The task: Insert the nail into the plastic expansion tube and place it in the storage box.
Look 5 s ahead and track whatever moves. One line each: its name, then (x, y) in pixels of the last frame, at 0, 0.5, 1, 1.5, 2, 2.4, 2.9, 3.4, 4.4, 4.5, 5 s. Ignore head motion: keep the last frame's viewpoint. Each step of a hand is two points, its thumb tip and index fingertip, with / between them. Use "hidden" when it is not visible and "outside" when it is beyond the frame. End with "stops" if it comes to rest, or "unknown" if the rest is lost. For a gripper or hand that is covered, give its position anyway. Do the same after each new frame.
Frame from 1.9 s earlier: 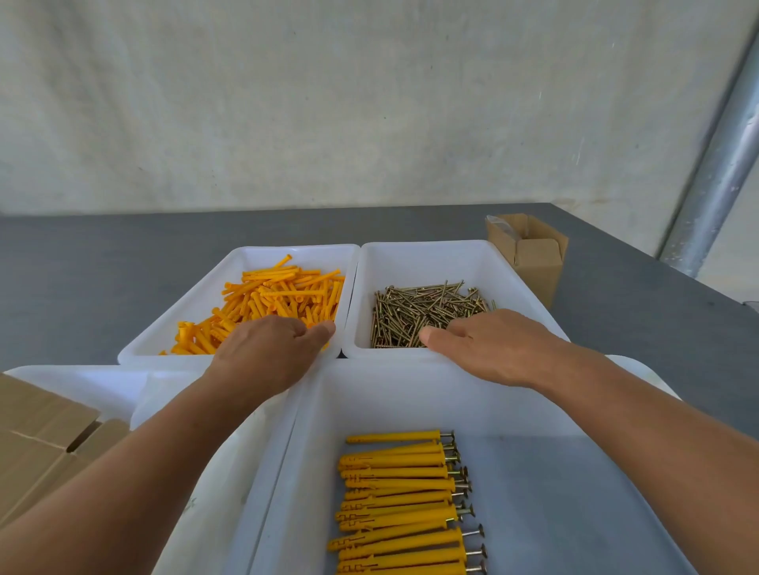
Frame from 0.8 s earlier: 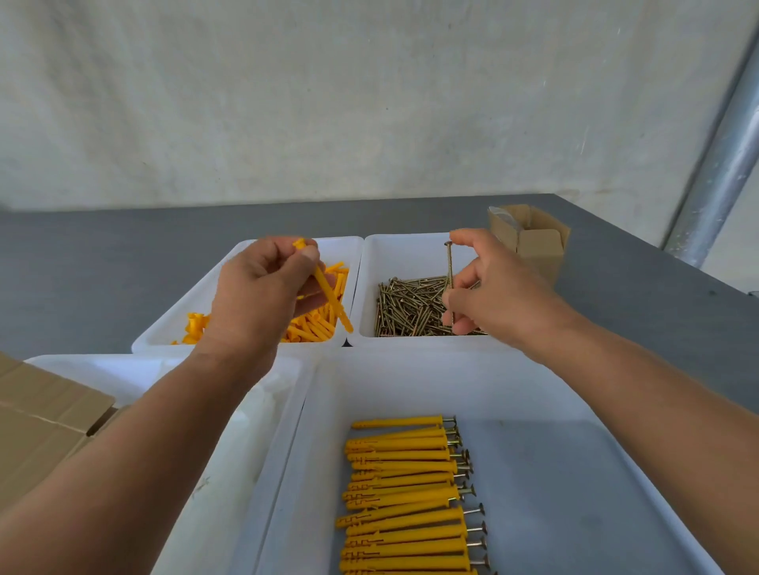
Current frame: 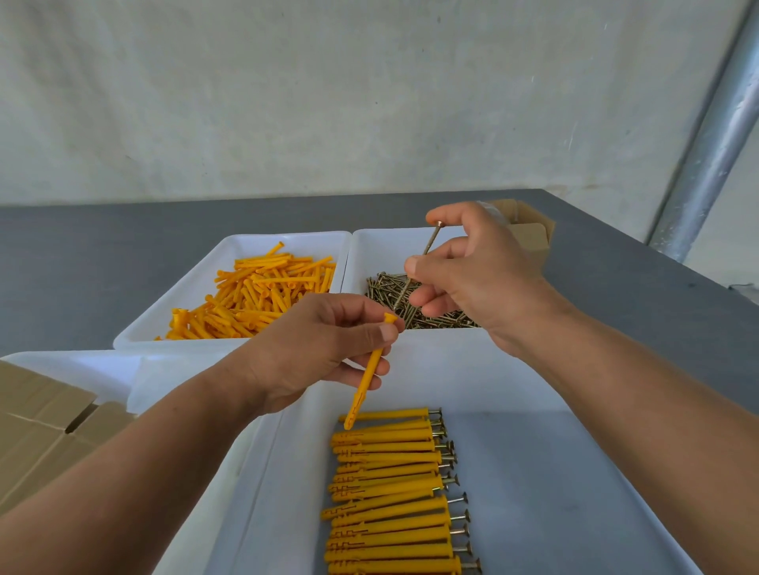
yellow plastic expansion tube: (369, 371) (367, 376) (363, 378) (360, 398) (392, 462) (390, 471) stops
metal nail: (416, 267) (416, 277) (413, 295) (414, 361) (446, 455) (450, 470) (450, 470) hidden hidden hidden hidden
metal nail: hidden hidden hidden hidden hidden hidden hidden hidden hidden (442, 302) (431, 288)
left hand: (395, 331)/(407, 332) (394, 337)/(404, 338) (393, 339)/(404, 341) (407, 377)/(390, 345) (408, 440)/(399, 412) (405, 429)/(393, 417) (294, 294)/(274, 332) (309, 308)/(280, 343) (287, 318)/(277, 304) (276, 312)/(277, 296) (278, 250)/(284, 243)
right hand: (406, 262)/(425, 217) (405, 267)/(421, 233) (409, 276)/(407, 278) (405, 349)/(395, 357) (450, 446)/(436, 441) (452, 454)/(442, 447) (422, 295)/(459, 332) (419, 302)/(443, 331) (433, 309)/(425, 297) (434, 308)/(423, 290) (437, 283)/(418, 289)

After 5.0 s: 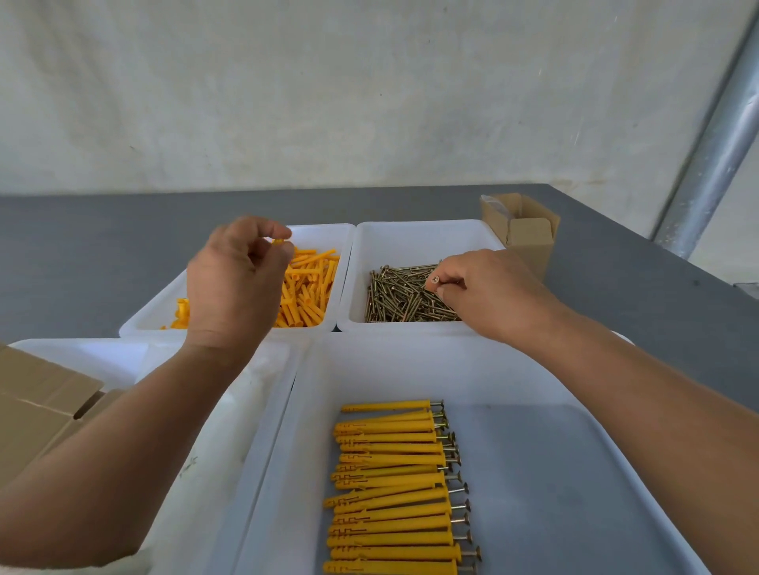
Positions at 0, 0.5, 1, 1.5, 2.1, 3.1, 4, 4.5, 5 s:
yellow plastic expansion tube: (280, 243) (330, 249) (342, 276) (348, 279) (348, 274) (362, 285) (382, 428) (380, 446) (384, 448)
metal nail: (435, 281) (432, 280) (438, 258) (438, 256) (438, 254) (416, 291) (434, 385) (443, 438) (446, 450)
left hand: (283, 241)/(289, 234) (286, 239)/(287, 240) (305, 267)/(307, 267) (312, 270)/(315, 274) (312, 271)/(317, 274) (321, 273)/(325, 275) (292, 290)/(281, 319) (306, 301)/(285, 323) (310, 302)/(277, 327)
right hand: (441, 276)/(422, 282) (438, 252)/(431, 238) (453, 238)/(455, 228) (452, 238)/(455, 229) (450, 243)/(444, 241) (411, 287)/(404, 290) (427, 424)/(426, 420) (418, 434)/(418, 428) (434, 278)/(467, 314)

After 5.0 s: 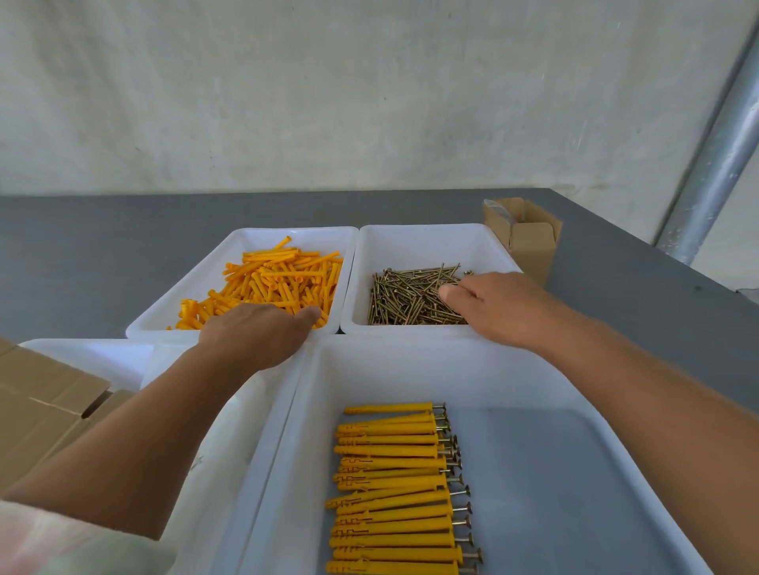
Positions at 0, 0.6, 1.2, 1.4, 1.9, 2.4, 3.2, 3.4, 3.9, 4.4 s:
yellow plastic expansion tube: hidden hidden hidden hidden (303, 255) (311, 287) (317, 289) (324, 290) (345, 292) (362, 300)
metal nail: hidden hidden hidden hidden (414, 297) (389, 300) (399, 296) (404, 301) (404, 308) (413, 319)
left hand: (314, 304)/(281, 328) (317, 305)/(280, 328) (293, 302)/(290, 324) (298, 306)/(313, 322) (301, 260)/(309, 256) (311, 274)/(300, 261) (314, 276)/(317, 283) (319, 279)/(324, 288) (338, 276)/(329, 281) (353, 283)/(337, 285)
right hand: (438, 281)/(470, 318) (438, 312)/(450, 336) (452, 317)/(469, 338) (460, 319)/(439, 332) (446, 285)/(431, 283) (426, 288)/(415, 283) (424, 297)/(413, 288) (423, 306)/(409, 293) (418, 317)/(404, 304) (408, 318)/(395, 311)

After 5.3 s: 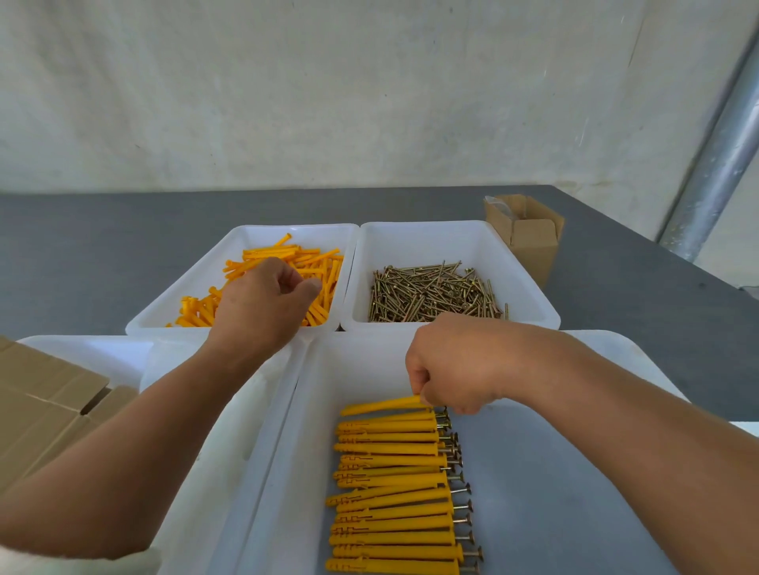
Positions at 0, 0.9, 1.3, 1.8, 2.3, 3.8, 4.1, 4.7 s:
yellow plastic expansion tube: hidden hidden hidden hidden hidden hidden (305, 274) (340, 329)
metal nail: hidden hidden hidden hidden hidden (440, 303) (439, 308) (416, 294)
left hand: (312, 275)/(303, 289) (339, 298)/(324, 315) (342, 300)/(334, 308) (343, 303)/(332, 312) (345, 306)/(325, 332) (303, 279)/(312, 270) (291, 237)/(295, 229) (351, 283)/(350, 278)
right hand: (425, 382)/(424, 385) (433, 288)/(449, 320) (424, 299)/(438, 316) (424, 299)/(445, 328) (423, 298)/(447, 327) (444, 270)/(445, 277) (428, 279)/(438, 289) (429, 268)/(429, 269)

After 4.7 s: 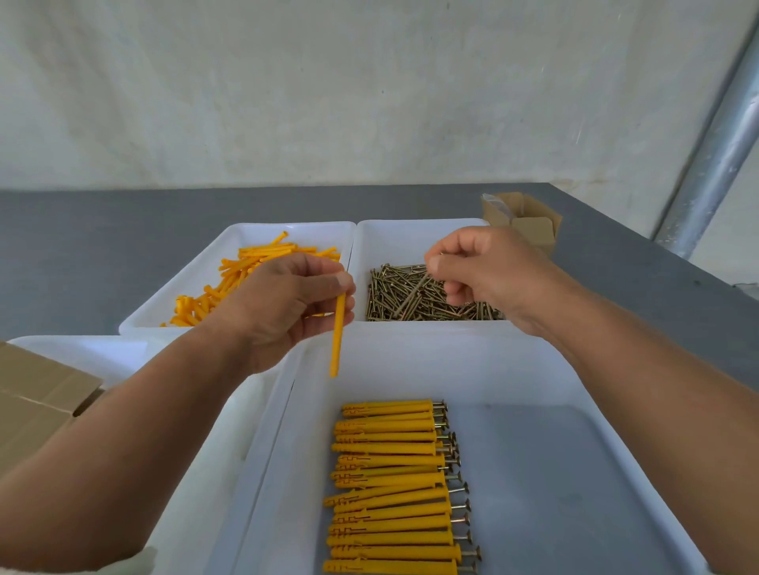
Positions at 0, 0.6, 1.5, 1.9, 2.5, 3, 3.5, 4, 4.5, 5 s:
yellow plastic expansion tube: (338, 328) (358, 354) (358, 355) (357, 357) (357, 367) (382, 405) stops
metal nail: (414, 293) (410, 274) (405, 285) (395, 304) (406, 335) (418, 360) (429, 384) (440, 407) hidden hidden
left hand: (348, 281)/(348, 277) (379, 321)/(389, 305) (384, 324)/(386, 303) (384, 325)/(387, 304) (392, 336)/(392, 318) (321, 289)/(327, 285) (301, 286)/(286, 318) (319, 296)/(305, 307) (318, 304)/(305, 327) (317, 305)/(315, 315)
right hand: (427, 266)/(427, 267) (431, 228)/(427, 237) (408, 254)/(408, 263) (392, 287)/(392, 292) (394, 340)/(389, 337) (431, 387)/(428, 398) (417, 394)/(426, 403) (439, 289)/(453, 316) (431, 298)/(439, 301) (438, 301)/(447, 320)

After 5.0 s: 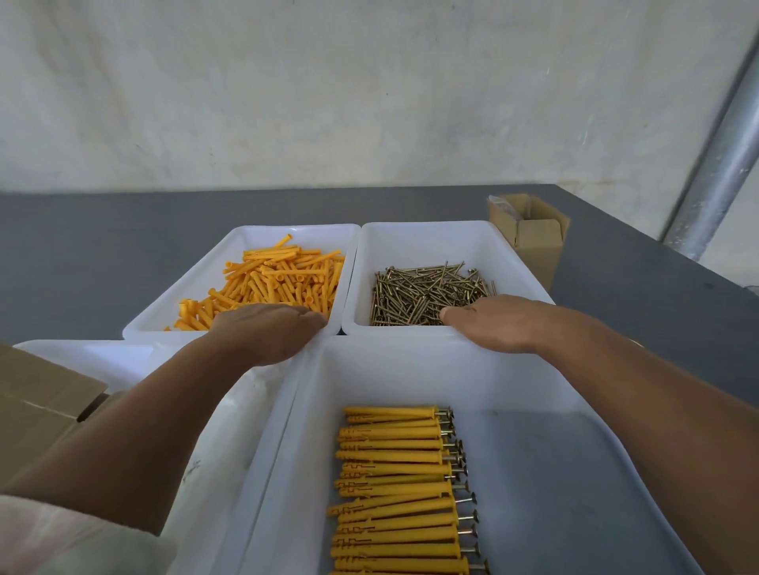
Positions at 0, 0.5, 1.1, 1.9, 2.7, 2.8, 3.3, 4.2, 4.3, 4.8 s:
yellow plastic expansion tube: hidden hidden hidden hidden (355, 258) (361, 262) (374, 299) (379, 308) (378, 308) (373, 304)
left hand: (320, 309)/(319, 318) (289, 303)/(286, 290) (284, 309)/(286, 309) (263, 289)/(292, 277) (361, 266)/(362, 263) (369, 269)/(372, 272) (383, 298)/(383, 310) (388, 304)/(387, 319) (388, 304)/(387, 319) (378, 301)/(380, 314)
right hand: (443, 305)/(452, 324) (446, 308)/(455, 339) (446, 309)/(467, 335) (448, 309)/(470, 335) (447, 308)/(462, 339) (444, 308)/(462, 339) (444, 304)/(452, 330) (439, 307)/(474, 332) (440, 308)/(458, 320) (468, 297)/(458, 307)

